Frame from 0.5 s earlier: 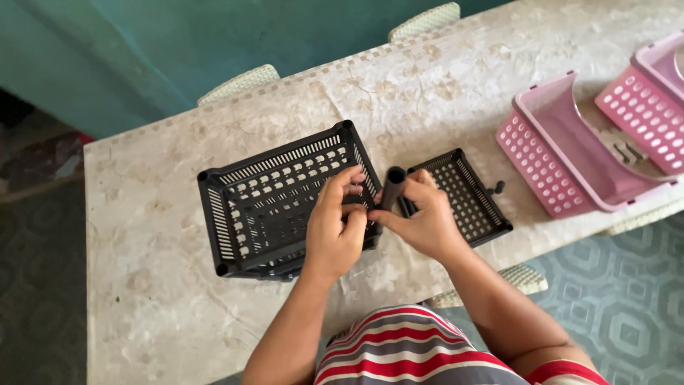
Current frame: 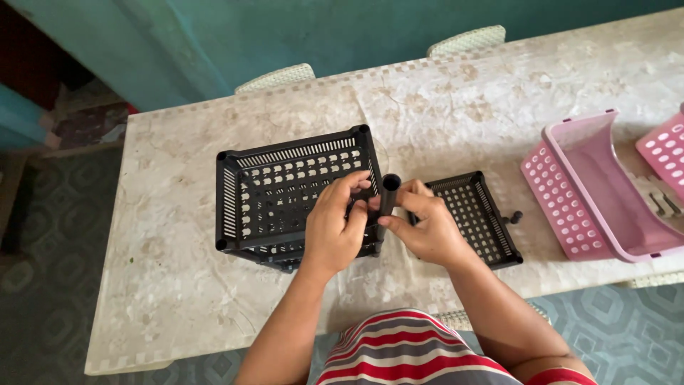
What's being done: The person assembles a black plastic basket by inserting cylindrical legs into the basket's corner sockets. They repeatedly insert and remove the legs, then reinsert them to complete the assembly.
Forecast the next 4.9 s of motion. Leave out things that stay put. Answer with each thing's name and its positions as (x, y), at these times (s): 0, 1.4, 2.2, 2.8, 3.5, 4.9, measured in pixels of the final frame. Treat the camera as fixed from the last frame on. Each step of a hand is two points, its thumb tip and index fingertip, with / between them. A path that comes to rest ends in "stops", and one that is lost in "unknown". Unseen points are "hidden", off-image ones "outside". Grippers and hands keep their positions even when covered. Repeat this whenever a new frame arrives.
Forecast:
black plastic basket rack: (296, 199) (293, 194) (286, 192) (297, 212) (308, 192) (305, 175)
black cylindrical leg: (389, 196) (380, 193) (352, 194) (315, 121) (322, 94) (322, 94)
black cylindrical leg: hidden hidden hidden hidden (403, 229) (381, 192)
left hand: (362, 203)/(366, 173) (368, 193)/(374, 178) (240, 263)/(216, 252) (341, 307)/(335, 295) (382, 261)/(373, 247) (379, 239)/(362, 224)
right hand: (380, 221)/(376, 199) (380, 215)/(381, 198) (366, 237)/(368, 223) (363, 153)/(347, 146) (389, 263)/(398, 239) (374, 229)/(383, 201)

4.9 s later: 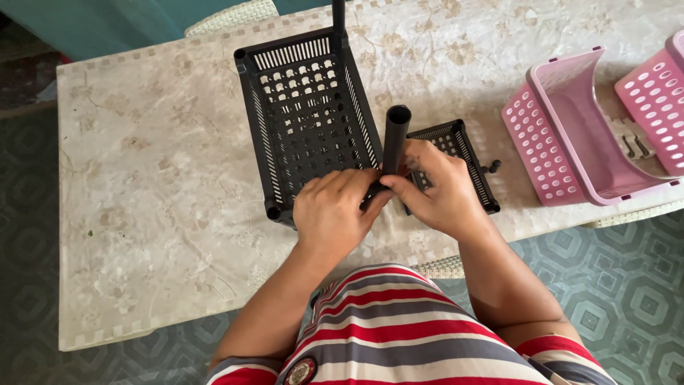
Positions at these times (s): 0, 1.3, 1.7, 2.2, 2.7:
black cylindrical leg: (394, 141) (400, 162) stops
right hand: (386, 181)/(397, 151) (385, 183)/(385, 165) stops

